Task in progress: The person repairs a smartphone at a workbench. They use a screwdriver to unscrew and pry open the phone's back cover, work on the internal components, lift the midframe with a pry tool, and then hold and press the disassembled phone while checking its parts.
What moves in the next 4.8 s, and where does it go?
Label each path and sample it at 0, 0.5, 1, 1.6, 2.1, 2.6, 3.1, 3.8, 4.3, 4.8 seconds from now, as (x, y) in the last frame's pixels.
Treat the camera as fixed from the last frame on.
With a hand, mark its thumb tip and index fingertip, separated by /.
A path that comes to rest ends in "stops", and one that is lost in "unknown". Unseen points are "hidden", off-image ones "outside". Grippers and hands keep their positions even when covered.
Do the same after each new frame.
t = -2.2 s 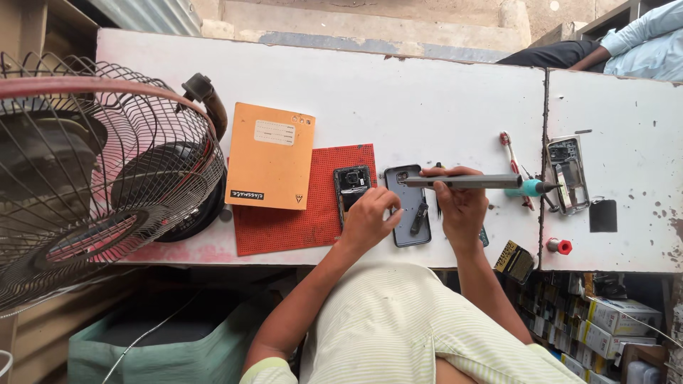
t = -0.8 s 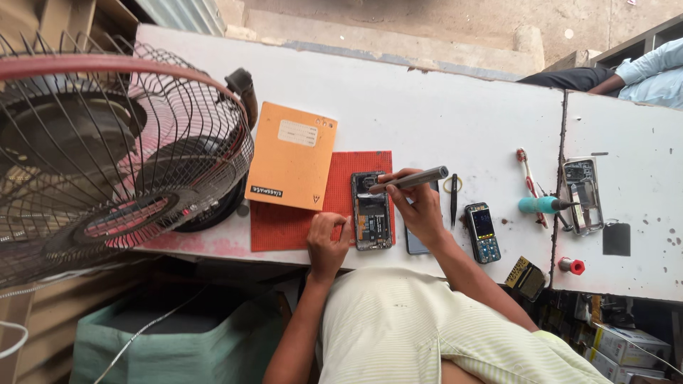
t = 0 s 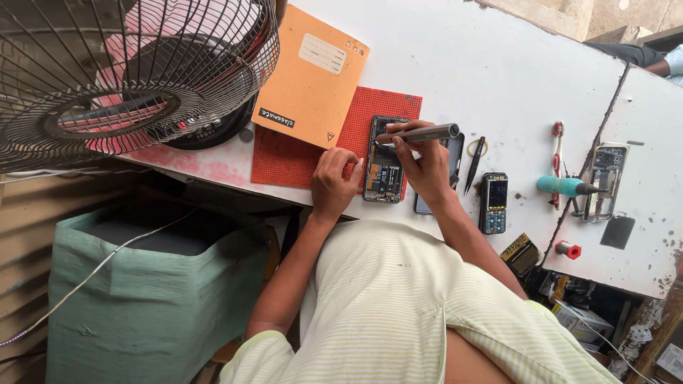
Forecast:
gray electric screwdriver: (420, 133) (413, 135) (400, 139) (402, 133) (401, 131) (449, 134) (484, 143) (495, 157) (496, 162) (495, 165)
left hand: (359, 162)/(352, 162) (358, 160)/(351, 162) (370, 152)/(367, 144) (372, 146)/(368, 140) (367, 142)/(364, 138) (367, 139)/(365, 137) (367, 148)/(370, 136) (372, 145)/(369, 139) (374, 147)/(370, 140) (375, 149)/(373, 144)
right hand: (397, 140)/(404, 127) (391, 143)/(390, 134) (384, 147)/(388, 138) (385, 144)/(387, 135) (383, 142)/(386, 131) (424, 140)/(432, 127) (458, 144)/(466, 133) (470, 157)/(477, 148) (472, 163)/(477, 155) (472, 165)/(478, 158)

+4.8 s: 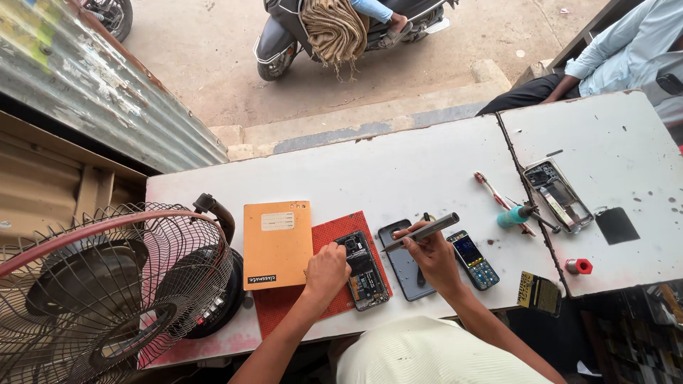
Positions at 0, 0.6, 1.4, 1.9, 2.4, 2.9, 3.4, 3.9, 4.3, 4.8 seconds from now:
gray electric screwdriver: (424, 230) (394, 233) (344, 232) (342, 232) (341, 235) (328, 245) (328, 237) (327, 237) (339, 233) (357, 229)
left hand: (343, 262)/(339, 260) (331, 266)/(329, 265) (333, 272)/(330, 268) (333, 272)/(330, 268) (334, 273)/(331, 269) (329, 269)/(327, 264) (327, 253)/(325, 250) stops
right hand: (407, 240)/(409, 232) (377, 243)/(379, 232) (333, 245)/(331, 234) (330, 245)/(329, 234) (330, 246)/(330, 236) (323, 256)/(322, 247) (322, 252)/(322, 236) (322, 251)/(322, 238) (329, 246)/(330, 233) (347, 240)/(346, 229)

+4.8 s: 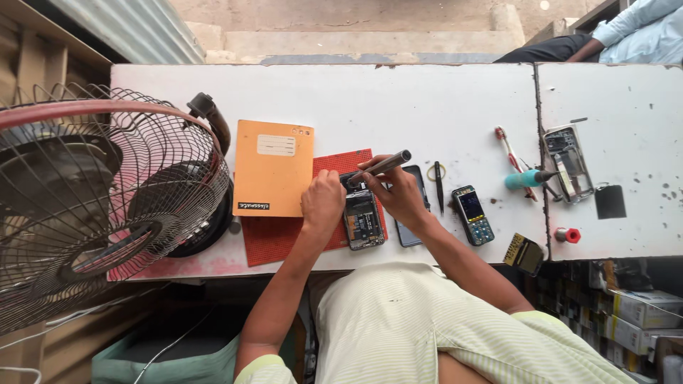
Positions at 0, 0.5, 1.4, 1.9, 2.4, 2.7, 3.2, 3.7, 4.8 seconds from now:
gray electric screwdriver: (382, 166) (390, 166) (386, 164) (396, 163) (463, 153) (436, 162) (426, 169) (398, 183) (381, 188)
left hand: (339, 184)/(335, 184) (359, 204)/(336, 184) (360, 207)/(343, 206) (357, 199)/(347, 207) (360, 214)/(352, 194) (351, 204)/(353, 195) (345, 193)/(345, 187) (348, 182)/(345, 179) (347, 184)/(345, 181)
right hand: (368, 177)/(370, 164) (371, 177)/(376, 163) (366, 174)/(370, 163) (375, 168)/(382, 158) (436, 155)/(448, 145) (415, 167)/(424, 157) (403, 175)/(411, 164) (378, 189)/(382, 178) (365, 195)/(367, 186)

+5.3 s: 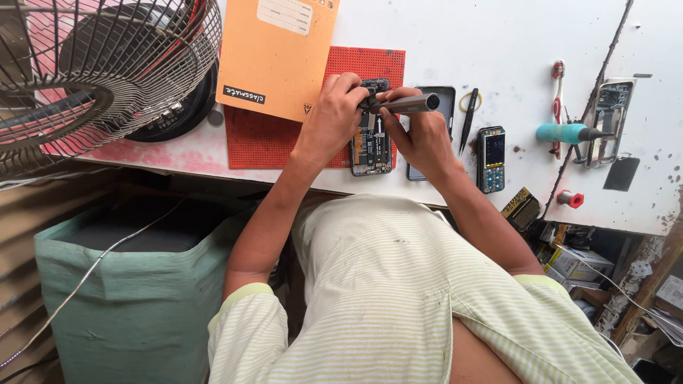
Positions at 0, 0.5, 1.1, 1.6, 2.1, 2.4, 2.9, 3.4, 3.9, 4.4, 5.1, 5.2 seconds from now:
gray electric screwdriver: (407, 103) (407, 105) (416, 100) (483, 105) (504, 150) (520, 145) (465, 96) (460, 75) (410, 87) (412, 77) (440, 77) (458, 79)
left hand: (356, 109)/(365, 93) (360, 105)/(367, 96) (363, 107)/(379, 81) (361, 111)/(380, 83) (433, 141)/(434, 131) (425, 139)/(433, 130) (348, 121)/(340, 103) (371, 125)/(369, 119) (365, 132)/(364, 126) (365, 128)/(364, 121) (360, 119)/(355, 104) (359, 118)/(355, 105)
right hand: (384, 112)/(390, 100) (383, 113)/(387, 102) (386, 107)/(393, 94) (447, 104)/(464, 93) (474, 143)/(492, 136) (486, 136)/(504, 133) (432, 97)/(445, 87) (422, 80)/(436, 70) (381, 96)/(389, 80) (383, 85)/(392, 68) (406, 81)/(420, 66) (423, 83)/(438, 70)

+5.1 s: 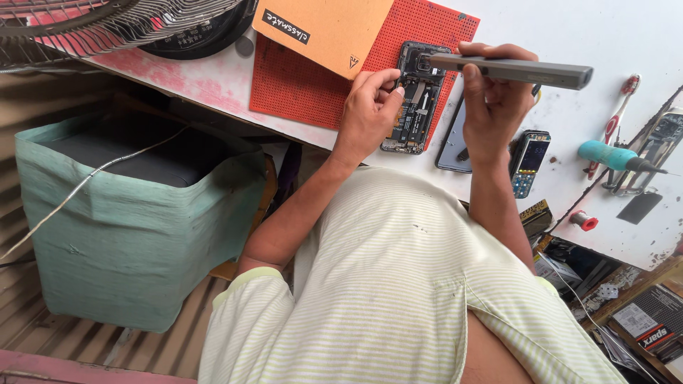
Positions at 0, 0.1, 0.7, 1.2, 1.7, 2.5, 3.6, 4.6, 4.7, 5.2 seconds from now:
gray electric screwdriver: (510, 69) (529, 77) (457, 64) (462, 68) (460, 68) (398, 62) (503, 60) (481, 76) stops
left hand: (400, 91)/(398, 73) (398, 90)/(397, 73) (388, 78)/(397, 68) (389, 82)/(398, 70) (396, 84)/(396, 70) (402, 99)/(397, 75) (406, 99)/(404, 77) (403, 92)/(404, 75) stops
right hand: (469, 63)/(491, 50) (488, 71)/(510, 60) (439, 92)/(457, 70) (443, 91)/(462, 71) (443, 92)/(461, 70) (421, 91)/(423, 40) (469, 69)/(475, 49) (450, 76)/(460, 62) stops

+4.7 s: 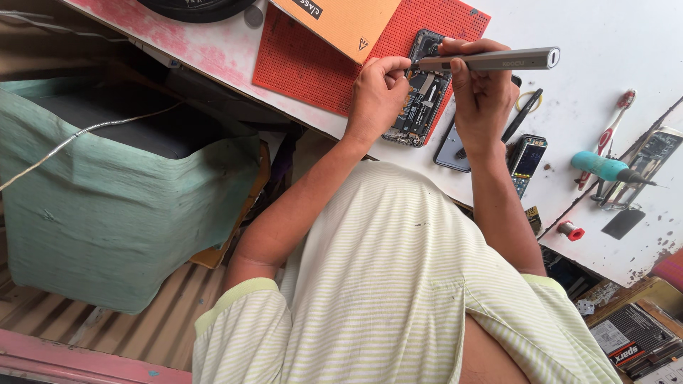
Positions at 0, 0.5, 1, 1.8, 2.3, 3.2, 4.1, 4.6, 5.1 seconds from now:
gray electric screwdriver: (487, 61) (484, 61) (480, 61) (476, 63) (486, 56) (481, 60) (545, 67) (495, 55) (446, 44)
right hand: (456, 59)/(466, 46) (454, 60)/(464, 46) (451, 62)/(460, 46) (448, 62)/(457, 44) (451, 61)/(466, 39) (449, 61)/(461, 45) (506, 63)/(526, 48) (463, 74)/(487, 47) (430, 79)/(448, 35)

